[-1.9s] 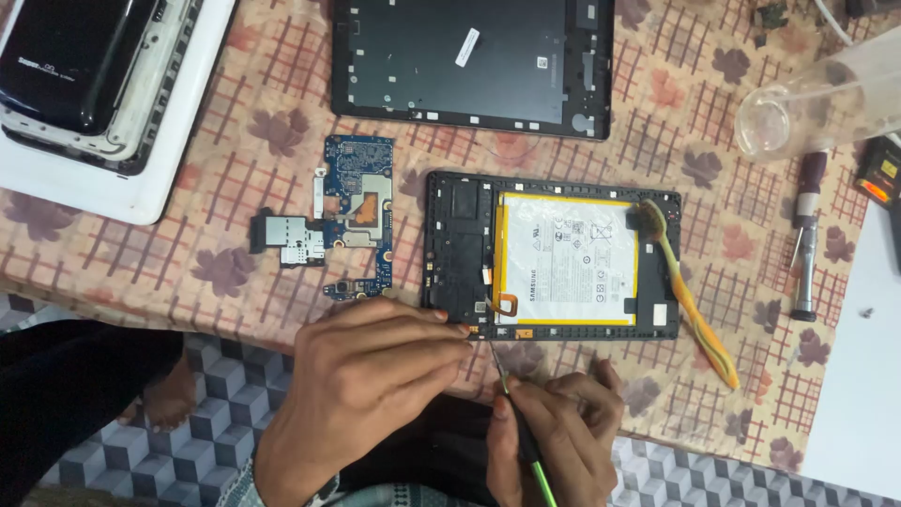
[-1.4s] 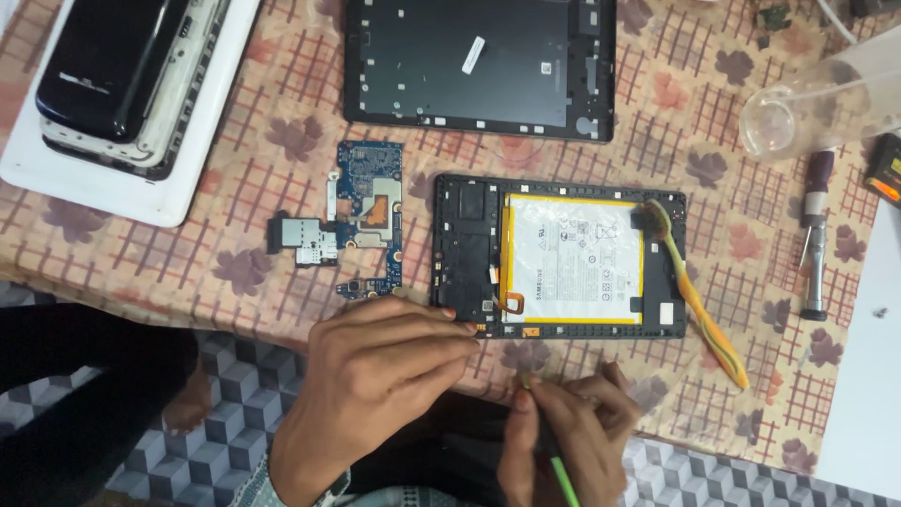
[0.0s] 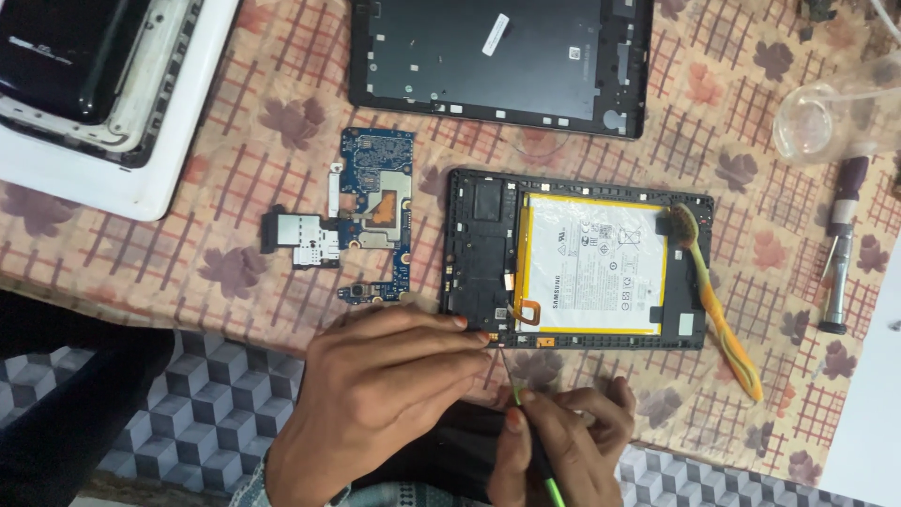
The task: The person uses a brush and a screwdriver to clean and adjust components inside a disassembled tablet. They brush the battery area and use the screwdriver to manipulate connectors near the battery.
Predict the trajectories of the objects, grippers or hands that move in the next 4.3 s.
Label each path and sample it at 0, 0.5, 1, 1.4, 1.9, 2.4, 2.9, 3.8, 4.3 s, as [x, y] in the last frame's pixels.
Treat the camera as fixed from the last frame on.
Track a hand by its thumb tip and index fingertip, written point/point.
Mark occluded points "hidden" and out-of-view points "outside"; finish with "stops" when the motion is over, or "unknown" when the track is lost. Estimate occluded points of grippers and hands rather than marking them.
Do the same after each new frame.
green and black screwdriver: [536, 448] [539, 447] [533, 451] [546, 457] [663, 483] [754, 464] [727, 361] [693, 431] [703, 432]
yellow and orange toothbrush: [712, 303] [712, 303] [712, 303] [712, 303] [712, 303] [712, 303] [700, 276] [586, 397] [584, 361]
left hand: [476, 379]/[476, 356] [475, 371]/[477, 352] [475, 375]/[477, 355] [479, 366]/[487, 349] [479, 365]/[486, 351] [486, 375]/[480, 342] [476, 366]/[491, 351] [469, 385]/[490, 369] [462, 365]/[495, 346]
right hand: [515, 414]/[523, 395] [519, 405]/[527, 388] [519, 410]/[524, 394] [526, 402]/[530, 395] [663, 422]/[670, 404] [692, 406]/[726, 400] [632, 358]/[680, 308] [615, 437]/[619, 422] [619, 389]/[634, 397]

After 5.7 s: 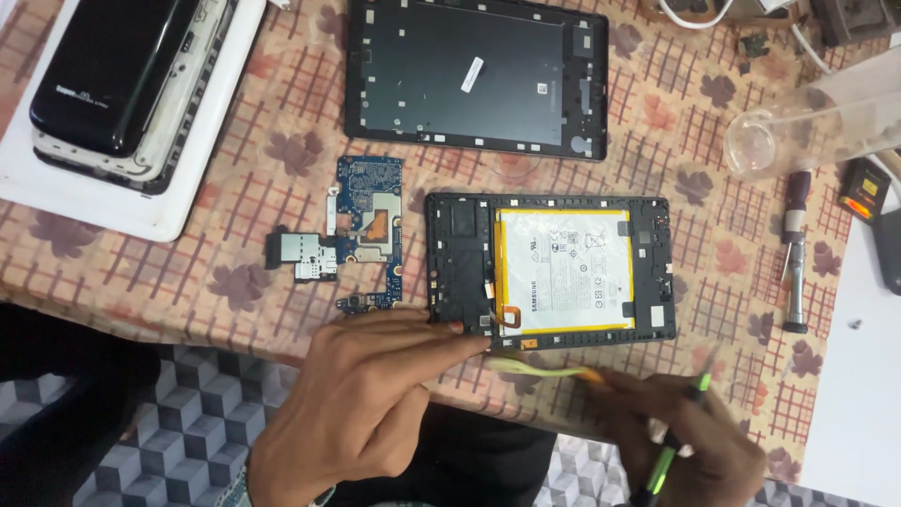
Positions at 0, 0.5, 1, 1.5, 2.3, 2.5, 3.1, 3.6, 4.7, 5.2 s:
green and black screwdriver: [680, 427] [632, 427] [664, 425] [716, 447] [713, 424] [751, 416] [719, 407] [663, 376] [624, 366] [628, 364]
yellow and orange toothbrush: [581, 373] [544, 374] [566, 385] [615, 387] [618, 376] [657, 364] [637, 343] [578, 352] [555, 331] [564, 328]
left hand: [422, 371]/[472, 338] [450, 372]/[478, 338] [473, 366]/[478, 346] [471, 363]/[473, 340] [472, 375]/[457, 362] [474, 377]/[455, 366] [469, 371]/[459, 355] [465, 386]/[457, 361] [471, 350]/[476, 325] [527, 318]/[507, 302]
right hand: [603, 390]/[608, 387] [568, 402]/[577, 397] [585, 400]/[593, 398] [639, 411]/[645, 396] [632, 389]/[656, 391] [672, 376]/[685, 393] [653, 366]/[666, 377] [571, 358]/[615, 339] [548, 357]/[571, 332] [552, 357]/[570, 333]

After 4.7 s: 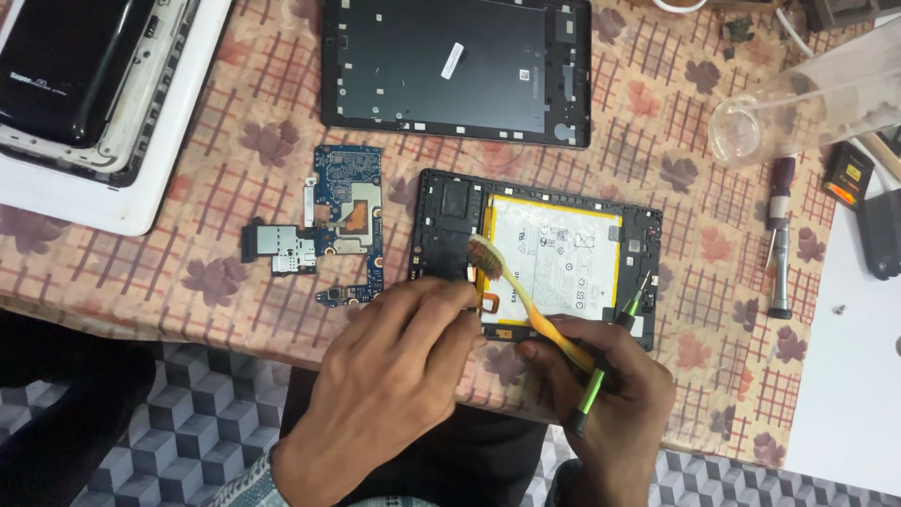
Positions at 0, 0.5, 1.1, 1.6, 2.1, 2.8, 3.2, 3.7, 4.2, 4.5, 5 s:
green and black screwdriver: [608, 359] [612, 357] [608, 354] [607, 359] [642, 382] [606, 414] [604, 403] [791, 370] [577, 465] [561, 415] [550, 407]
yellow and orange toothbrush: [541, 324] [550, 321] [539, 319] [538, 319] [578, 342] [511, 361] [508, 365] [719, 287] stops
thin orange flex cable: hidden hidden [381, 173] [336, 111] [286, 42] stops
left hand: [456, 342]/[461, 317] [513, 310]/[493, 294] [352, 173]/[362, 140] [207, 71]/[208, 5] [449, 346]/[443, 270] [403, 308]/[443, 282] [404, 311]/[445, 288] [390, 329]/[453, 294] [410, 313]/[451, 282] [408, 303]/[444, 276] [426, 302]/[449, 289]
right hand: [533, 350]/[557, 325] [538, 350]/[556, 325] [534, 350]/[554, 327] [532, 353]/[552, 330] [596, 357]/[599, 350] [521, 380]/[541, 387] [534, 391]/[554, 387] [734, 325]/[754, 327] [568, 442]/[564, 394] [527, 401]/[536, 376] [497, 390]/[505, 390]

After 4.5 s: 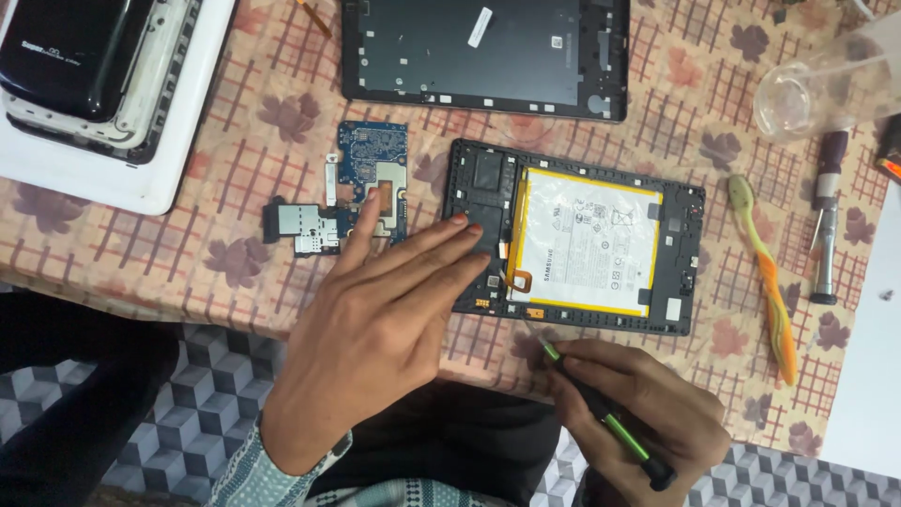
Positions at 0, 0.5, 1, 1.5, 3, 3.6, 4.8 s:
green and black screwdriver: [598, 406] [590, 398] [602, 403] [572, 398] [550, 392] [493, 403] [814, 325]
yellow and orange toothbrush: [767, 277] [767, 277] [767, 277] [767, 277] [767, 277] [767, 277] [791, 286]
right hand: [562, 391]/[572, 365] [533, 380]/[543, 381] [548, 386]/[560, 364] [522, 374]/[534, 365] [495, 365]/[512, 344] [464, 366]/[483, 361] [777, 305]/[785, 291]

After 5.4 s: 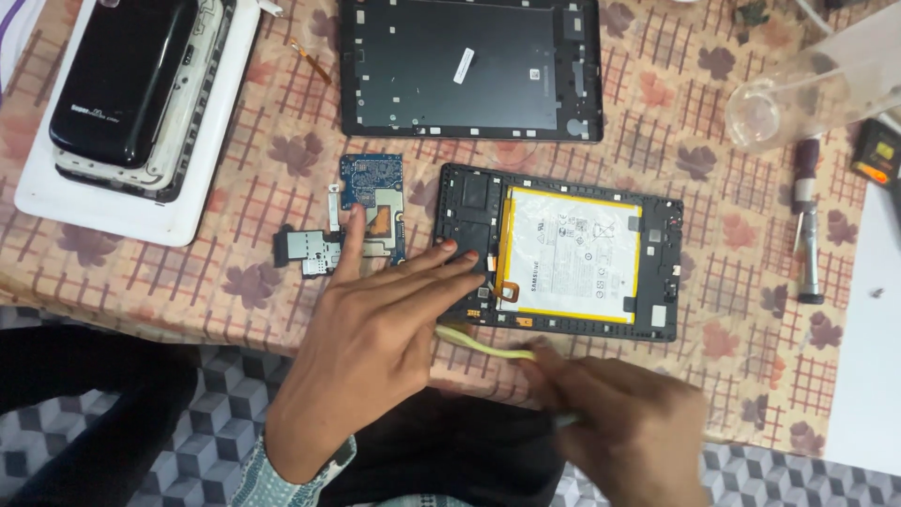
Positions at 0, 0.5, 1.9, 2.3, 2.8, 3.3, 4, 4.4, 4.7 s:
green and black screwdriver: [563, 418] [569, 420] [648, 378] [668, 364] stops
yellow and orange toothbrush: [532, 355] [535, 364] [592, 361] [621, 341] [624, 342] stops
left hand: [425, 307]/[473, 283] [416, 321]/[472, 275] [457, 327]/[462, 303] [449, 326]/[452, 321] [468, 321]/[465, 296] [463, 302]/[467, 283] [462, 324]/[455, 325] [457, 317]/[464, 302] [444, 342]/[452, 339]
right hand: [540, 373]/[546, 346] [548, 388]/[553, 374] [620, 384]/[612, 357] [632, 364]/[625, 341] [631, 355]/[624, 341] [632, 352]/[628, 341] stops

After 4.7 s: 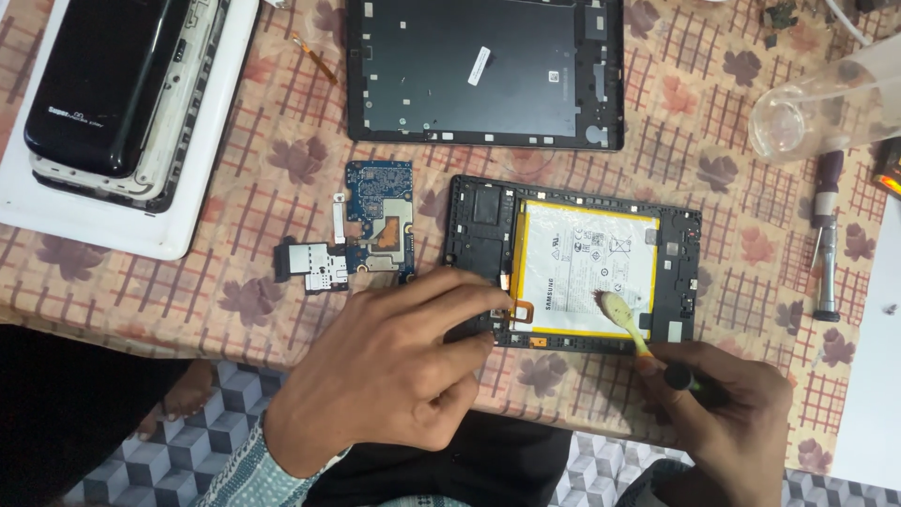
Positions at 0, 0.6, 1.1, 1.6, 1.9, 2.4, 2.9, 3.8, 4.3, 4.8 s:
green and black screwdriver: [693, 383] [693, 385] [693, 381] [694, 383] [691, 383] [694, 383] [640, 406] [666, 380] stops
yellow and orange toothbrush: [645, 355] [644, 355] [645, 353] [645, 353] [644, 353] [649, 354] [591, 377] [613, 359] stops
left hand: [454, 364]/[463, 360] [477, 352]/[471, 334] [473, 345]/[469, 328] [472, 328]/[470, 310] [476, 352]/[478, 328] [468, 351]/[459, 336] [458, 348]/[472, 318] [480, 323]/[458, 293] [463, 358]/[470, 336] [463, 332]/[466, 311]
right hand: [651, 367]/[647, 354] [650, 373]/[646, 357] [650, 370]/[648, 355] [651, 367]/[651, 353] [648, 370]/[648, 355] [656, 371]/[652, 355] [627, 396]/[610, 363] [624, 379]/[619, 367] [617, 377]/[622, 375] [619, 377]/[622, 365]

